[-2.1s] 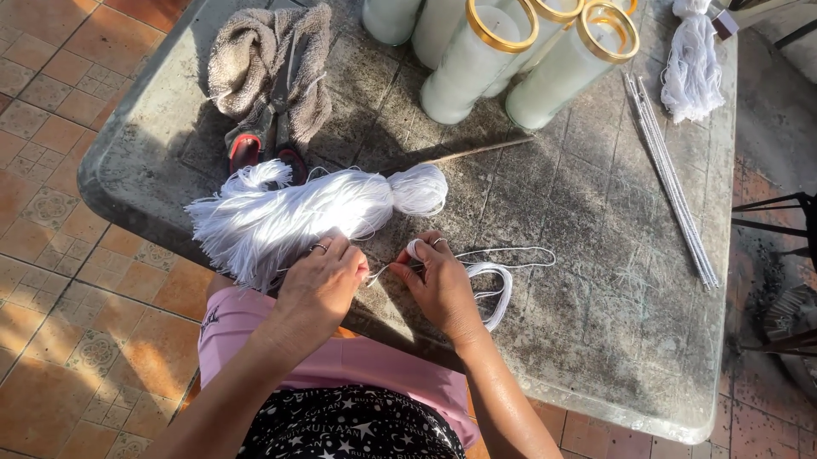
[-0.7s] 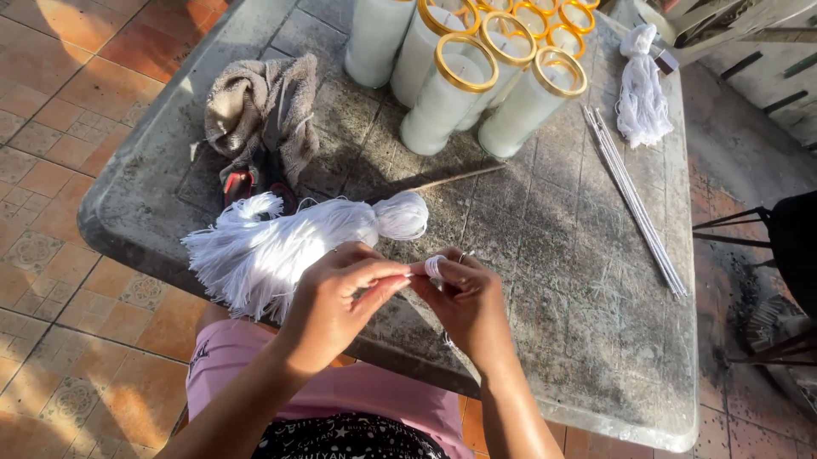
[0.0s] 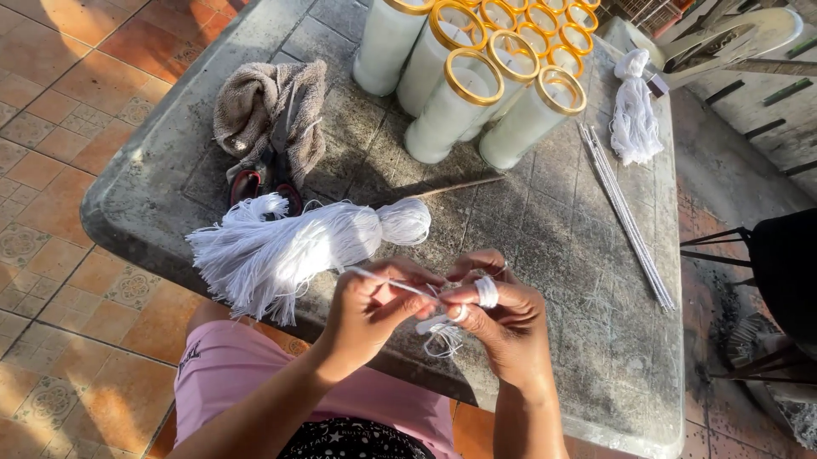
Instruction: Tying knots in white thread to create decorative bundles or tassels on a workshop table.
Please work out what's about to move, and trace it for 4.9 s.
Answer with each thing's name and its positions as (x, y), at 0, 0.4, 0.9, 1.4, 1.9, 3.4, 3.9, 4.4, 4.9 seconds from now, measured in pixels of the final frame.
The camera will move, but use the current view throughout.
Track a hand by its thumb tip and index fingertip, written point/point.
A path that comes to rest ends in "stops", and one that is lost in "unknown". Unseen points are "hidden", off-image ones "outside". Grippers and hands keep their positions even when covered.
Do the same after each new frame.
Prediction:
small bunch of knotted white threads: (457, 314) (455, 320) (457, 319) (444, 331) (433, 335) (442, 317) (448, 276) (525, 281) (502, 279)
single white thread strand: (398, 284) (397, 296) (452, 278) (458, 279) (437, 284) (442, 278) hidden hidden hidden
left hand: (426, 300)/(432, 287) (438, 290)/(436, 260) (449, 288)/(438, 282) (452, 287)/(466, 271) (426, 280)/(426, 277) (437, 282)/(446, 270) (432, 297)/(442, 311) (358, 283)/(351, 293) (410, 245)/(413, 238)
right hand: (451, 312)/(449, 295) (450, 299)/(453, 290) (454, 284)/(455, 273) (458, 285)/(449, 285) (446, 278)/(441, 291) (430, 290)/(431, 283) (517, 244)/(434, 230) (559, 234)/(553, 236) (427, 235)/(428, 232)

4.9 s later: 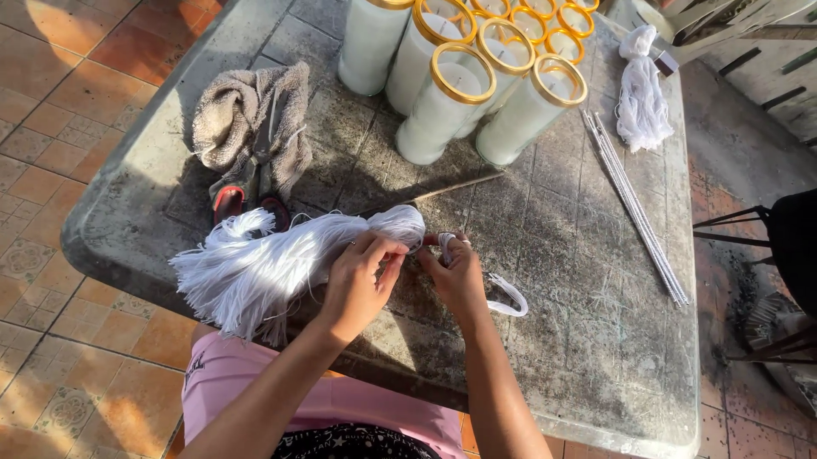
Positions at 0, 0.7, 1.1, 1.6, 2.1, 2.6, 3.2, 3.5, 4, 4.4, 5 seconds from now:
small bunch of knotted white threads: (500, 288) (492, 272) (486, 455) (537, 359) (491, 343) (429, 297) (533, 352) (461, 300) (468, 349) (460, 354) (455, 354)
single white thread strand: hidden (431, 253) (505, 438) (478, 284) (478, 297) (492, 301) (460, 274) (438, 300) (434, 319) (401, 340) (453, 305)
left hand: (401, 256)/(404, 250) (396, 248)/(395, 249) (395, 251)/(397, 245) (393, 298)/(407, 278) (364, 301)/(365, 298) (395, 289)/(392, 282) (378, 274)/(380, 277) (423, 296)/(423, 294) (417, 334)/(428, 330) (450, 334)/(461, 318) (460, 331)/(446, 319)
right hand: (419, 244)/(422, 240) (446, 268)/(445, 270) (522, 432)/(475, 422) (558, 281)/(562, 289) (403, 311)/(407, 292) (399, 310)/(395, 301) (547, 275)/(552, 282) (429, 318)/(431, 310) (433, 318)/(430, 305) (463, 342)/(476, 331) (461, 298)/(459, 289)

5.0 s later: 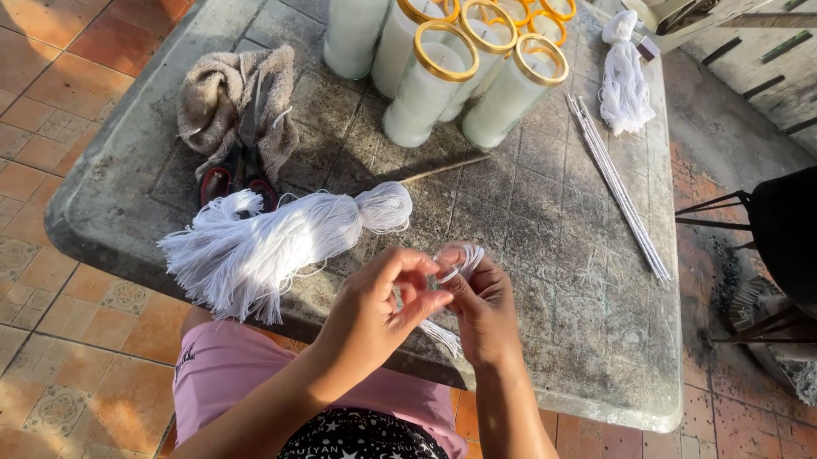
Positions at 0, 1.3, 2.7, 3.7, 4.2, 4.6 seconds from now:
small bunch of knotted white threads: (440, 325) (417, 326) (441, 280) (414, 285) (412, 287) (410, 290)
single white thread strand: (437, 277) (415, 276) hidden hidden hidden hidden
left hand: (443, 300)/(429, 289) (399, 261)/(406, 272) (402, 321)/(399, 335) (390, 241)/(387, 240) (386, 241)/(383, 242) (379, 239)/(379, 240)
right hand: (445, 271)/(443, 263) (434, 274)/(423, 283) (535, 230)/(463, 222) (401, 236)/(405, 240) (393, 237)/(395, 243) (403, 237)/(404, 241)

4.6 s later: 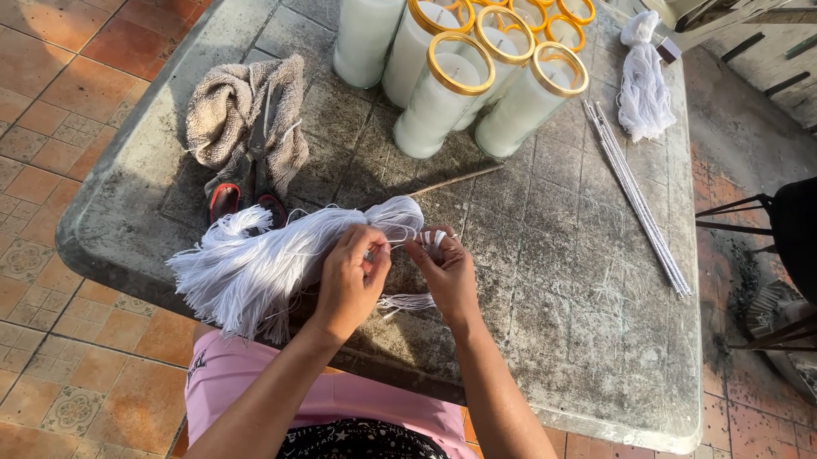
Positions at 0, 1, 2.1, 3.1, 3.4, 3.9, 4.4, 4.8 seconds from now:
small bunch of knotted white threads: (416, 300) (500, 360) (480, 322) (484, 323) (477, 310) (525, 313) (452, 276) (454, 267)
single white thread strand: (400, 240) (487, 301) (477, 299) (502, 302) (458, 289) (457, 262) (413, 282) (414, 279)
left hand: (384, 248)/(385, 249) (467, 313)/(495, 284) (369, 312)/(358, 312) (385, 311)/(379, 301) (425, 325)/(437, 328) (352, 266)/(351, 266) (399, 276)/(406, 275) (395, 301)/(403, 305)
right hand: (409, 245)/(410, 248) (497, 322)/(506, 328) (386, 313)/(391, 309) (390, 319)/(392, 317) (489, 274)/(494, 278) (554, 258)/(559, 259) (415, 292)/(421, 275) (419, 277)/(416, 266)

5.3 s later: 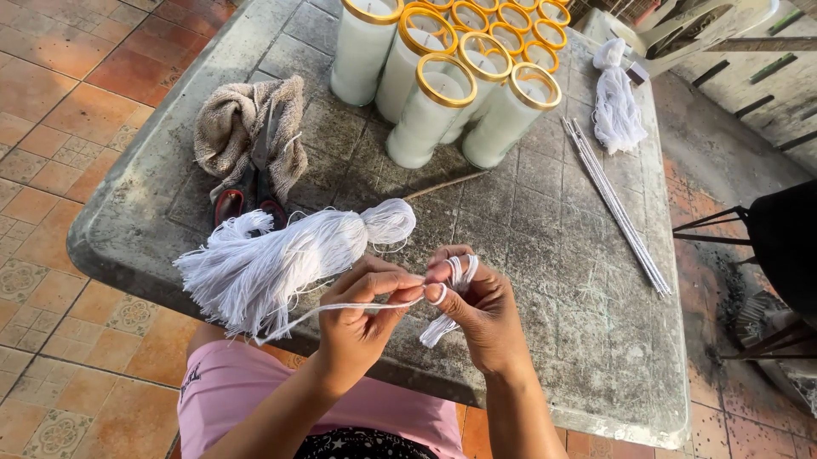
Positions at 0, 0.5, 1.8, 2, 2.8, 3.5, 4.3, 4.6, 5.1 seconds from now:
small bunch of knotted white threads: (444, 319) (437, 321) (429, 331) (427, 333) (425, 339) (426, 339) (437, 314) (436, 312) (418, 288)
single white thread strand: (357, 306) (431, 277) (424, 273) (423, 277) (407, 285) (400, 278) (420, 271) (413, 274) hidden
left hand: (417, 290)/(412, 280) (434, 298)/(424, 284) (415, 283)/(419, 274) (416, 280)/(413, 278) (394, 275)/(385, 270) (380, 257)/(372, 255) (409, 272)/(409, 267) (405, 272)/(402, 267) (406, 270)/(428, 270)
right hand: (431, 290)/(432, 283) (430, 272)/(429, 268) (429, 280)/(422, 275) (429, 273)/(421, 279) (419, 275)/(418, 290) (416, 279)/(420, 291) (416, 275)/(416, 272) (414, 276)/(417, 277) (480, 242)/(411, 227)

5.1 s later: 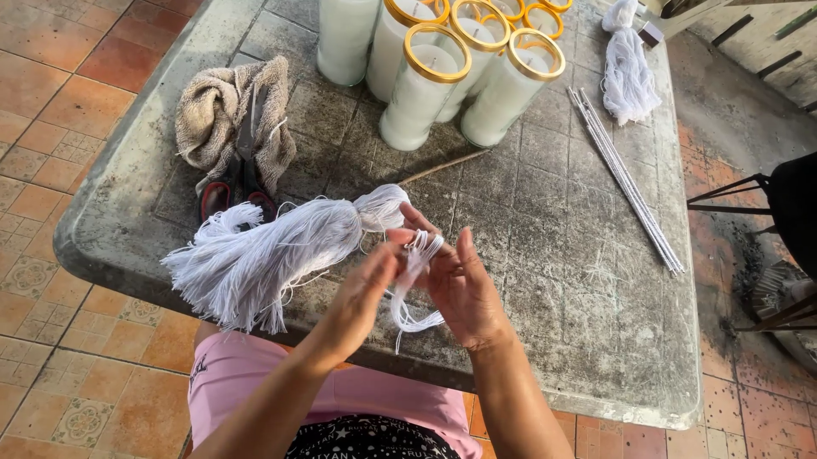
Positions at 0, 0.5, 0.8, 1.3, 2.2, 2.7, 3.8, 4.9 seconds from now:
small bunch of knotted white threads: (408, 280) (443, 287) (436, 303) (427, 291) (475, 270) (475, 277) (474, 263) (523, 333)
thin wooden stick: (431, 170) (431, 170) (431, 170) (406, 177) hidden (408, 198) (459, 236) (532, 269)
left hand: (395, 263)/(420, 261) (398, 286)/(383, 294) (400, 215)/(401, 216) (403, 212)/(397, 193) (354, 148)/(344, 136) (319, 212)/(311, 208) (401, 238)/(403, 236) (492, 243)/(501, 248)
right hand: (471, 231)/(400, 216) (494, 312)/(489, 310) (489, 340)/(496, 338) (483, 311)/(490, 318) (555, 257)/(550, 253) (557, 266)/(555, 261) (478, 280)/(456, 262) (486, 411)/(482, 444)

